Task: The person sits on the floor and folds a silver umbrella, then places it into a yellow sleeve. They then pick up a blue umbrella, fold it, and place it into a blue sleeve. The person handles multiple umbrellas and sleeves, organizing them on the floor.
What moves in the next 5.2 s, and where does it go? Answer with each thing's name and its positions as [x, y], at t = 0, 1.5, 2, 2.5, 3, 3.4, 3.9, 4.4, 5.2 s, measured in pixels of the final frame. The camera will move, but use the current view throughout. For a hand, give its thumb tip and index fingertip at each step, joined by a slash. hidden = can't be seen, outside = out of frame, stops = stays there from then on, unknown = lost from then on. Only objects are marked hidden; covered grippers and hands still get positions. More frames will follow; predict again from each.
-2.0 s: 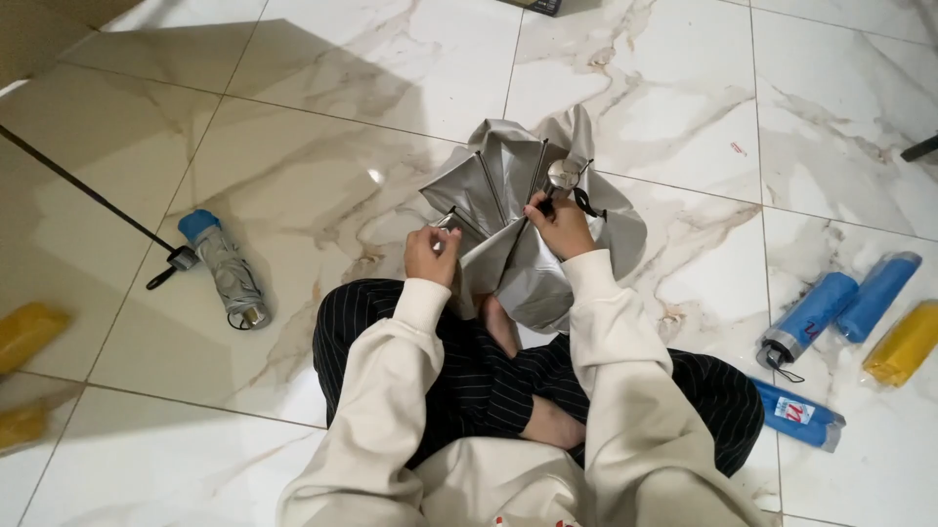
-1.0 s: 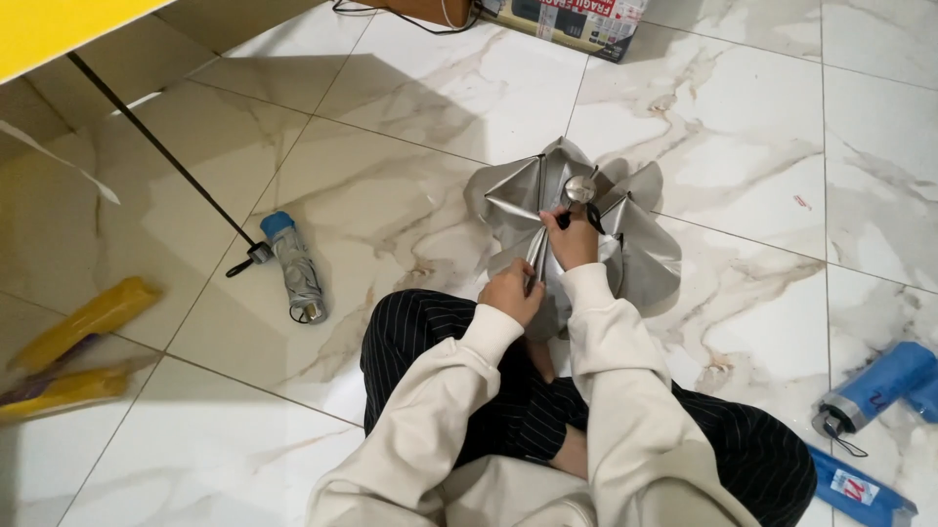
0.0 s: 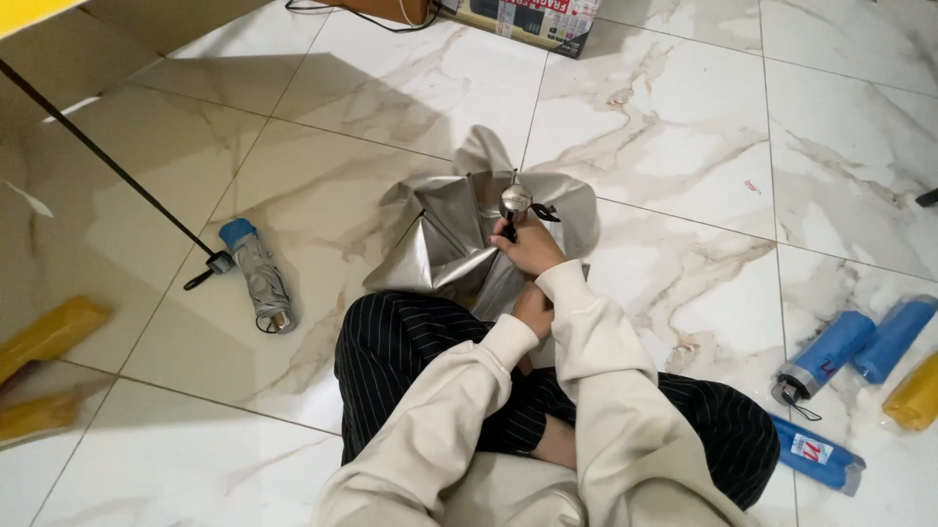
silver and yellow folding umbrella: [487, 227] [532, 238] [532, 235] [506, 231] [520, 231] stops
left hand: [552, 299]/[546, 296] [518, 295]/[511, 230] [550, 310]/[537, 281] [533, 285]/[528, 271] [466, 265]/[462, 260] [472, 238]/[456, 221] [532, 315]/[532, 242] [582, 298]/[563, 251] [492, 271]/[485, 252]
right hand: [492, 238]/[495, 234] [519, 239]/[533, 239] [529, 222]/[531, 227] [535, 221]/[538, 228] [550, 221]/[556, 232] [548, 229]/[556, 239] [534, 219]/[545, 223] [511, 220]/[523, 220] [545, 230]/[551, 231]

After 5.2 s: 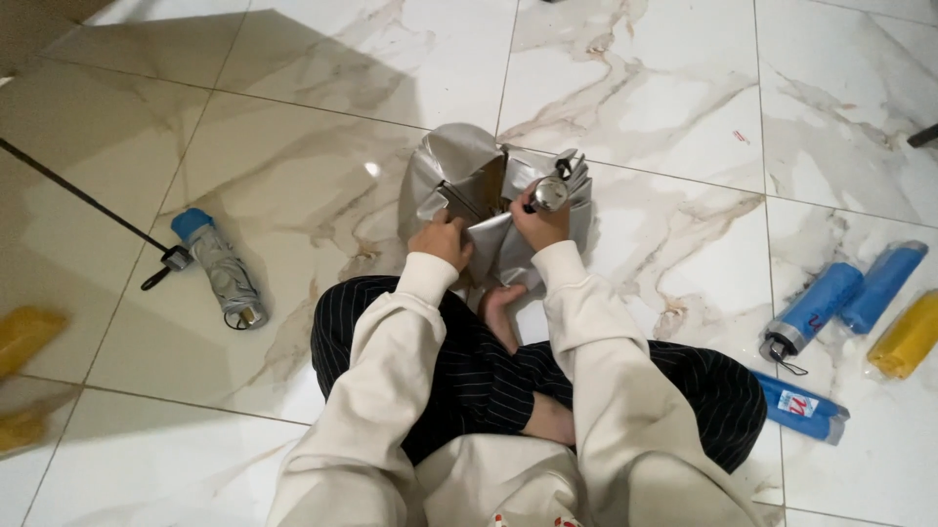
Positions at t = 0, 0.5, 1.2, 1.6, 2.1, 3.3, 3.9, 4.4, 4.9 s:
silver and yellow folding umbrella: [501, 202] [504, 224] [526, 225] [530, 223] [527, 220] [509, 223] [510, 224] [504, 228] [512, 223]
left hand: [468, 248]/[460, 228] [460, 244]/[443, 215] [467, 262]/[461, 224] [506, 289]/[500, 278] [550, 308]/[538, 260] [433, 242]/[433, 227] [459, 248]/[449, 219] [455, 205]/[441, 189] [524, 297]/[519, 223]
right hand: [522, 200]/[528, 202] [519, 206]/[527, 208] [527, 188]/[542, 203] [532, 190]/[543, 202] [520, 192]/[555, 186] [530, 192]/[536, 192] [529, 197]/[534, 197] [525, 205]/[531, 205] [510, 203]/[522, 201]

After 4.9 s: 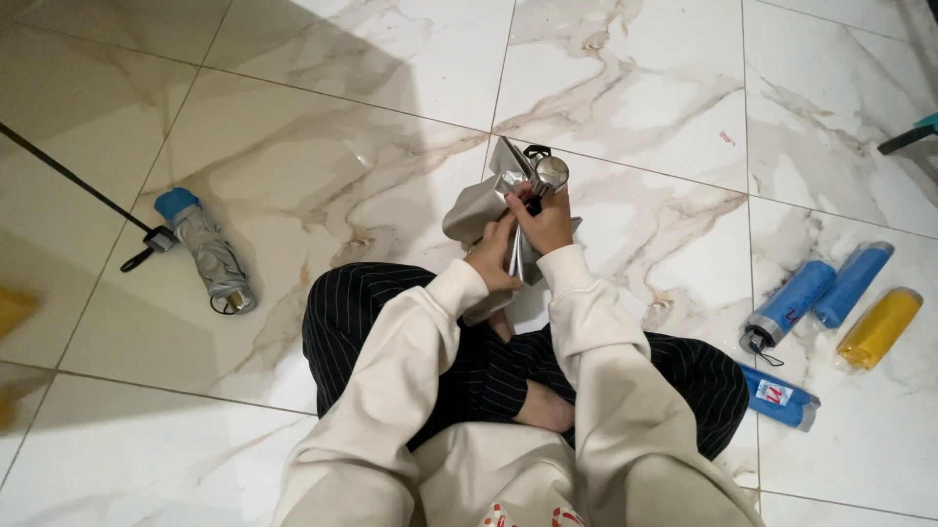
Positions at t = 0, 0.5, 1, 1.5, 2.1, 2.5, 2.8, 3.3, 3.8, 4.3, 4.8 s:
silver and yellow folding umbrella: [510, 212] [484, 205] [503, 221] [501, 222] [528, 213] [549, 199] [545, 217] [547, 226] [519, 237] [491, 210] [499, 221]
left hand: [521, 286]/[517, 213] [536, 253]/[537, 246] [460, 230]/[455, 206] [428, 210]/[427, 203] [532, 270]/[532, 251] [458, 191]/[443, 148] [500, 210]/[472, 138] [511, 205]/[501, 186] [461, 166]/[456, 150] [453, 173]/[441, 156] [431, 195]/[425, 188]
right hand: [509, 193]/[521, 191] [487, 189]/[493, 186] [507, 190]/[510, 191] [512, 191]/[516, 185] [550, 185]/[553, 198] [620, 187]/[615, 190] [605, 199]/[599, 201] [595, 210]/[591, 214] [570, 222]/[559, 220] [537, 218]/[526, 215] [591, 202]/[575, 218]

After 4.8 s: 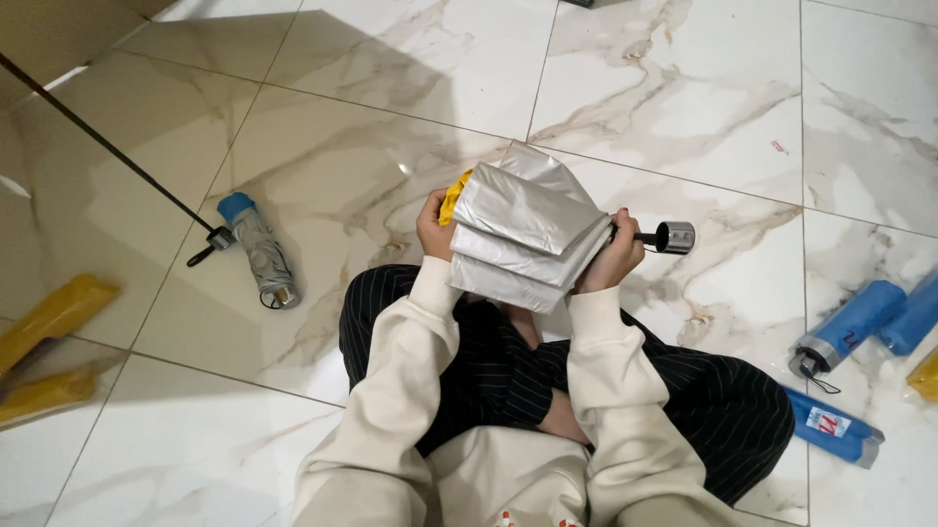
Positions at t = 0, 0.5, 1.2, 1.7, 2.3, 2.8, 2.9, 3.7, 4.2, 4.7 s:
silver and yellow folding umbrella: [528, 228] [559, 211] [547, 200] [510, 193] [530, 197] [533, 209] [535, 217] [574, 255] [577, 269] [567, 227]
left hand: [463, 202]/[457, 195] [472, 196]/[462, 159] [526, 209]/[493, 126] [447, 150]/[421, 144] [460, 167]/[441, 170] [472, 182]/[451, 164] [475, 187]/[451, 165] [548, 292]/[569, 226] [531, 311]/[582, 223] [539, 215]/[554, 210]
right hand: [622, 212]/[605, 227] [602, 214]/[591, 212] [560, 215]/[537, 211] [569, 234]/[545, 243] [589, 228]/[614, 189] [609, 247]/[603, 222] [616, 249]/[606, 223] [627, 259]/[633, 239] [625, 272]/[631, 243] [606, 295]/[605, 275]

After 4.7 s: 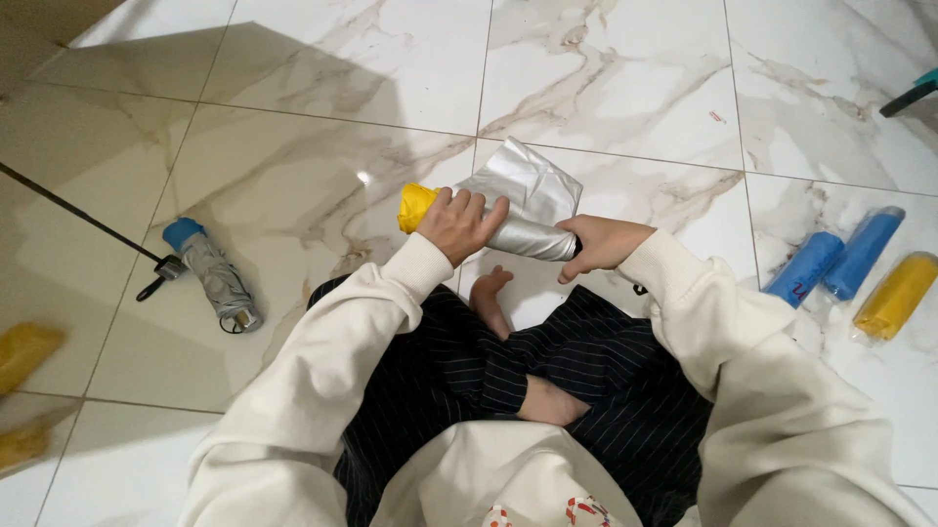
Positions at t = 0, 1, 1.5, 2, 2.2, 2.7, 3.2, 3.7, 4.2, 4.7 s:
silver and yellow folding umbrella: [516, 217] [530, 263] [537, 277] [537, 260] [537, 265] [538, 254] [540, 264] [535, 245] [543, 266] [517, 277]
left hand: [489, 209]/[502, 202] [484, 295]/[498, 253] [491, 296]/[507, 245] [494, 284]/[490, 256] [503, 275]/[502, 240] [504, 282]/[491, 251] [495, 288]/[490, 256] [473, 231]/[490, 199] [491, 237]/[490, 236] [490, 242]/[487, 243]
right hand: [560, 279]/[558, 260] [545, 312]/[541, 280] [554, 305]/[555, 287] [563, 272]/[563, 257] [554, 290]/[555, 273] [575, 250]/[565, 246] [566, 288]/[557, 275] [576, 249]/[556, 212] [549, 313]/[557, 230] [522, 320]/[518, 291]

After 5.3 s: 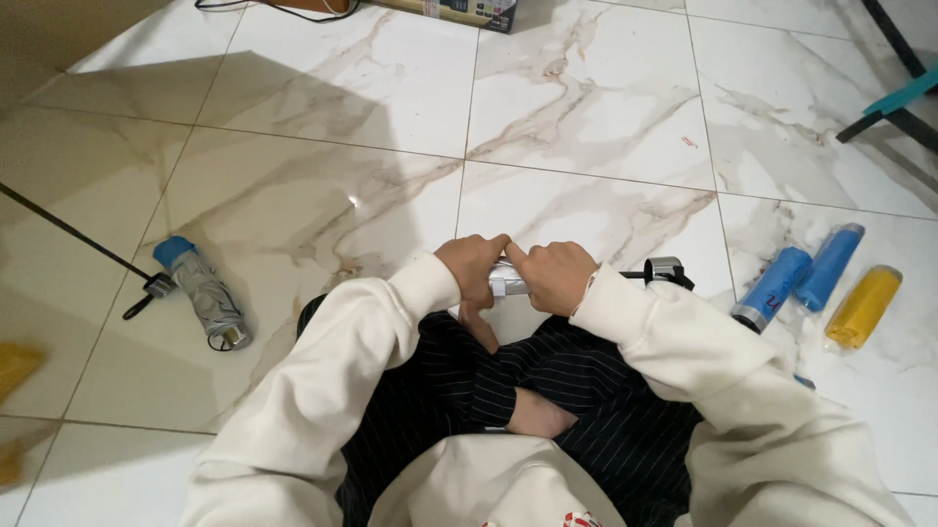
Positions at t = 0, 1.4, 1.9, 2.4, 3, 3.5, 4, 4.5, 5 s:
silver and yellow folding umbrella: [516, 277] [492, 247] [500, 245] [505, 239] [543, 274] [560, 323] [553, 287] [561, 336] [560, 362]
left hand: [486, 310]/[503, 253] [457, 250]/[465, 233] [457, 256]/[464, 237] [452, 250]/[454, 238] [492, 262]/[494, 253] [497, 313]/[508, 297] [492, 284]/[499, 266] [496, 331]/[506, 309] [501, 340]/[516, 331]
right hand: [537, 284]/[519, 257] [510, 260]/[499, 234] [525, 239]/[516, 232] [523, 259]/[508, 210] [526, 275]/[524, 289] [562, 266]/[545, 260] [541, 308]/[519, 327] [536, 305]/[534, 311] [568, 320]/[572, 325]

